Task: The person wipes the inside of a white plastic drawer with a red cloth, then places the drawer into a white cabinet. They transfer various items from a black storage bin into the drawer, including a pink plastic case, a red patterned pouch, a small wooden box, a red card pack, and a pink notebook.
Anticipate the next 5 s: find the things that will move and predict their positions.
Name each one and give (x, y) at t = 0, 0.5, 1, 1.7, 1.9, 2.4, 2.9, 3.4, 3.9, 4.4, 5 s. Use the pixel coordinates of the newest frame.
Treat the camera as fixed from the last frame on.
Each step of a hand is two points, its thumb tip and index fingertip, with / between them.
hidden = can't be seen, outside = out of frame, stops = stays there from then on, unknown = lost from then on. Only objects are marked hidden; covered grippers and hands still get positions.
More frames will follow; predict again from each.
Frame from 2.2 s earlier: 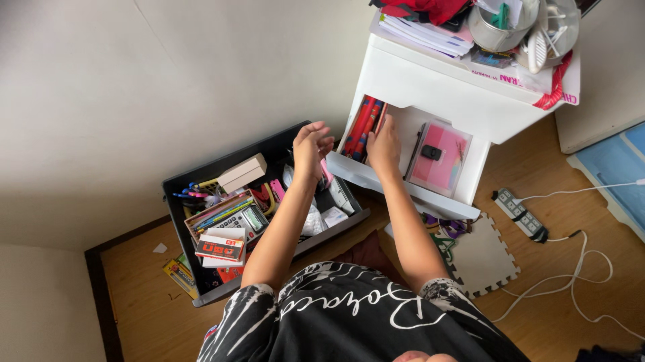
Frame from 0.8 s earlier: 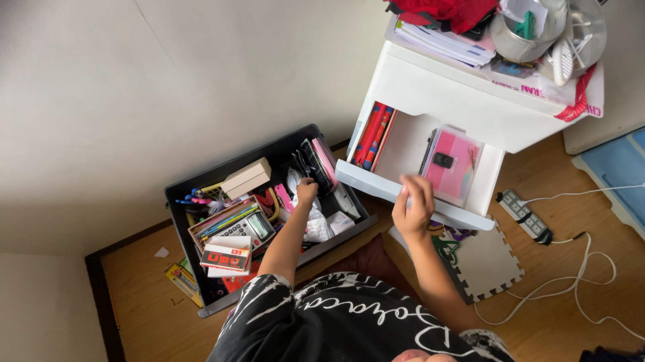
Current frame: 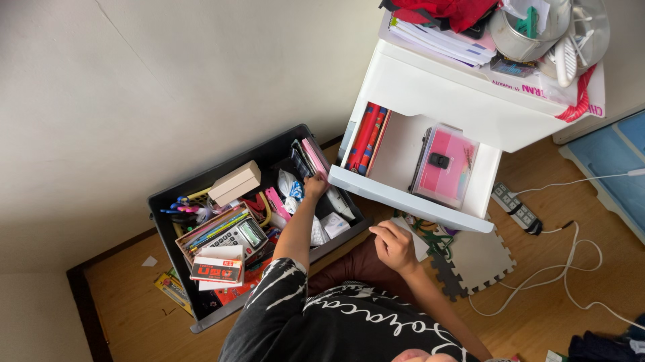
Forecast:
pink flat case bundled with dark pouch: (309, 161) (304, 165) (302, 159) (295, 155) (291, 154) (298, 152) (297, 153) (301, 154) (304, 173) (267, 196) (291, 268)
left hand: (327, 175)/(324, 169) (310, 177)/(311, 174) (319, 174)/(312, 151) (310, 170)/(308, 162) (309, 176)/(304, 166) (319, 169)/(305, 151) (324, 179)/(300, 154) (321, 171)/(319, 168) (309, 178)/(302, 162) (276, 203)/(268, 180) (294, 225)/(288, 181)
right hand: (379, 231)/(373, 228) (355, 235)/(349, 233) (354, 244)/(346, 239) (358, 237)/(352, 234) (358, 236)/(352, 233) (357, 239)/(350, 235) (359, 240)/(351, 236) (370, 247)/(363, 241) (353, 246)/(348, 242) (313, 228)/(316, 211) (332, 201)/(341, 163)

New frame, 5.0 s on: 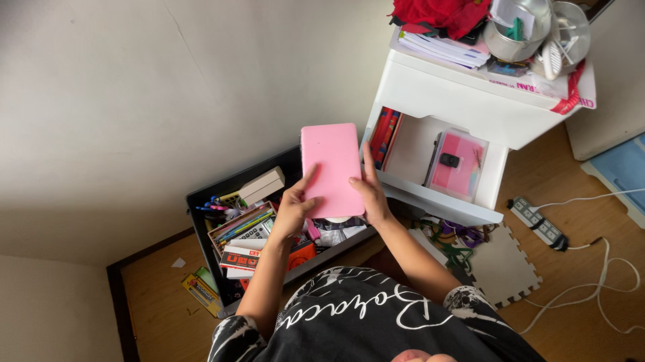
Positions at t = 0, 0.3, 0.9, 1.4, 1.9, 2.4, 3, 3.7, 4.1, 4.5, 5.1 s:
pink flat case bundled with dark pouch: (332, 171) (375, 171) (441, 157) (457, 157) (482, 171) (485, 174) (472, 166) (426, 142) (418, 134) (412, 144) (407, 142)
thin wooden box: (394, 140) (394, 140) (394, 140) (394, 140) (394, 140) (416, 139) (410, 140) (402, 138) (402, 136) (408, 136) (407, 132)
left hand: (318, 203)/(314, 165) (356, 195)/(344, 157) (398, 177)/(394, 156) (399, 164)/(406, 157) (428, 174)/(428, 173) (421, 165)/(429, 171) (415, 151)/(418, 155) (403, 143)/(399, 142) (394, 144)/(397, 141) (407, 155)/(416, 134) (402, 157)/(411, 135)
right hand: (352, 181)/(360, 149) (389, 183)/(388, 160) (457, 167)/(457, 146) (477, 164)/(471, 146) (505, 179)/(496, 159) (507, 181)/(499, 163) (495, 173)/(487, 154) (436, 140)/(435, 127) (409, 139)/(420, 113) (417, 127)/(426, 118) (415, 131)/(413, 118)

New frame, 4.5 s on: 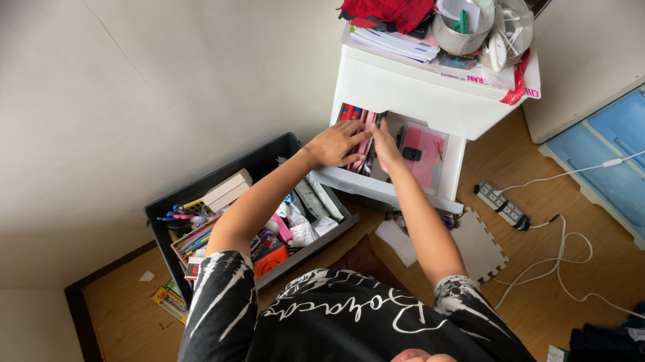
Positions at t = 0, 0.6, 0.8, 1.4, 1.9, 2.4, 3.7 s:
pink flat case bundled with dark pouch: (368, 144) (362, 142) (362, 141) (362, 139) (366, 140) (367, 140) (376, 128)
left hand: (361, 157)/(368, 134) (356, 159)/(364, 136) (353, 161)/(362, 137) (349, 167)/(357, 131) (344, 165)/(360, 133) (363, 147)/(353, 140) (369, 155)/(367, 150)
right hand: (372, 126)/(382, 116) (371, 130)/(369, 117) (367, 127)/(375, 115) (362, 125)/(369, 114) (364, 126)/(371, 117) (368, 124)/(368, 125) (369, 134)/(370, 136)

